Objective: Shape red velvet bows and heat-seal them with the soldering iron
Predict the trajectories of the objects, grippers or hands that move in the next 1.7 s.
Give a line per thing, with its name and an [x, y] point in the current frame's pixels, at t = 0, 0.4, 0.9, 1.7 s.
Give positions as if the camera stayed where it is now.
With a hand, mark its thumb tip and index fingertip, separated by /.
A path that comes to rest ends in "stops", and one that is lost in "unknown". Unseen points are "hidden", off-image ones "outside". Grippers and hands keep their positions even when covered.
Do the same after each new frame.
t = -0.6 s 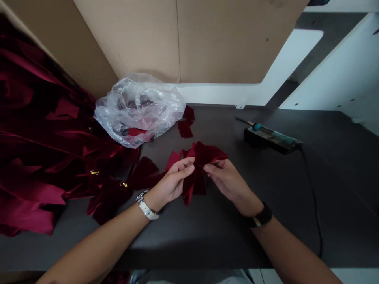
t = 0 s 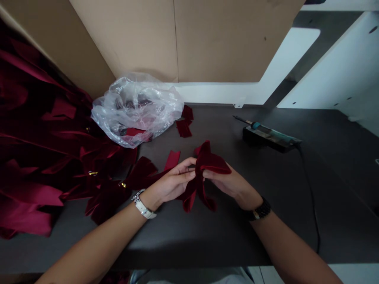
left hand: [198, 176]/[201, 166] [199, 179]/[202, 174] [165, 143]/[164, 185] [197, 172]/[197, 171]
right hand: [203, 175]/[200, 163] [201, 179]/[201, 173] [197, 172]/[202, 173] [199, 171]/[197, 171]

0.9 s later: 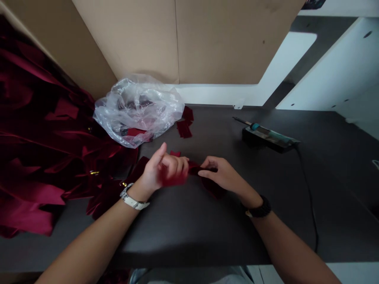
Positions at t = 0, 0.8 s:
left hand: [168, 143]/[166, 183] [198, 171]/[198, 171]

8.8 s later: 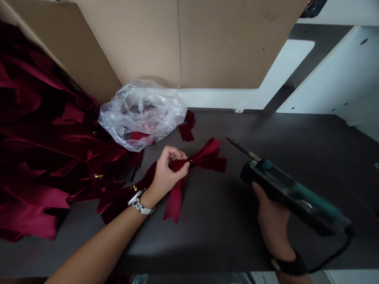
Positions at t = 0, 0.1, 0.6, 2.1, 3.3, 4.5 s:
red velvet bow: [191, 161] [194, 163] [201, 173] [204, 176] [199, 168] [208, 176]
teal soldering iron with black base: [284, 192] [289, 177] [279, 149] [271, 156] stops
left hand: [188, 162]/[180, 159] [190, 165]/[182, 160] [198, 175]/[188, 169] [200, 182]/[200, 184] [198, 167]/[195, 169] [205, 175]/[201, 176]
right hand: [256, 178]/[266, 172] [262, 173]/[271, 167] [267, 148]/[266, 151] [214, 183]/[211, 186] [213, 193]/[205, 190] [216, 177]/[214, 179]

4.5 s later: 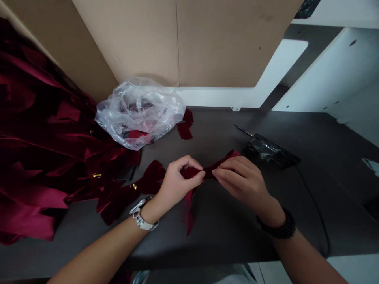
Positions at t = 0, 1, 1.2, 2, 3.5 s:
red velvet bow: [207, 172] [198, 164] [199, 166] [194, 161] [188, 157]
teal soldering iron with black base: [270, 151] [270, 151] [269, 150] [271, 148] [265, 142]
left hand: [204, 171]/[201, 173] [197, 164]/[193, 162] [198, 165]/[194, 164] [194, 160]/[188, 159] [188, 157]/[183, 157]
right hand: [216, 173]/[214, 175] [256, 173]/[262, 173] [255, 159]/[269, 158] [267, 150]/[263, 169] [263, 142]/[256, 144]

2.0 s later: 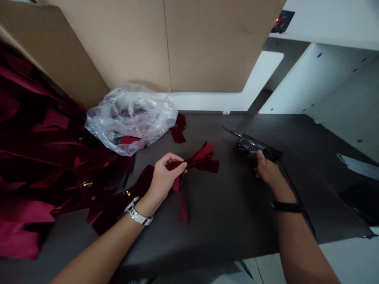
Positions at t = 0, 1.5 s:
right hand: [256, 150]/[253, 168] [251, 143]/[246, 146]

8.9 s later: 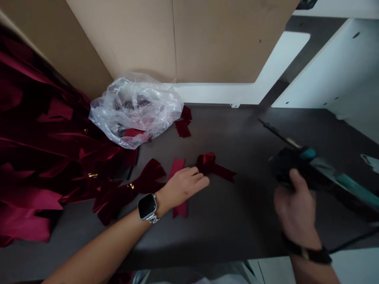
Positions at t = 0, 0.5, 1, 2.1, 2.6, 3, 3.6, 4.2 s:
red velvet bow: [200, 167] [200, 172] [200, 171] [200, 177] [201, 177] [195, 173] [198, 174] [175, 246]
teal soldering iron with black base: [320, 174] [280, 135] [273, 134] stops
left hand: [200, 180]/[200, 187] [202, 193]/[204, 195] [201, 193]/[204, 194] unknown
right hand: [289, 172]/[296, 165] [258, 135]/[271, 133] [251, 152]/[260, 145] [205, 181]/[205, 177] [206, 180]/[206, 178] [203, 176]/[200, 174] [202, 171]/[201, 173] [218, 170]/[200, 174]

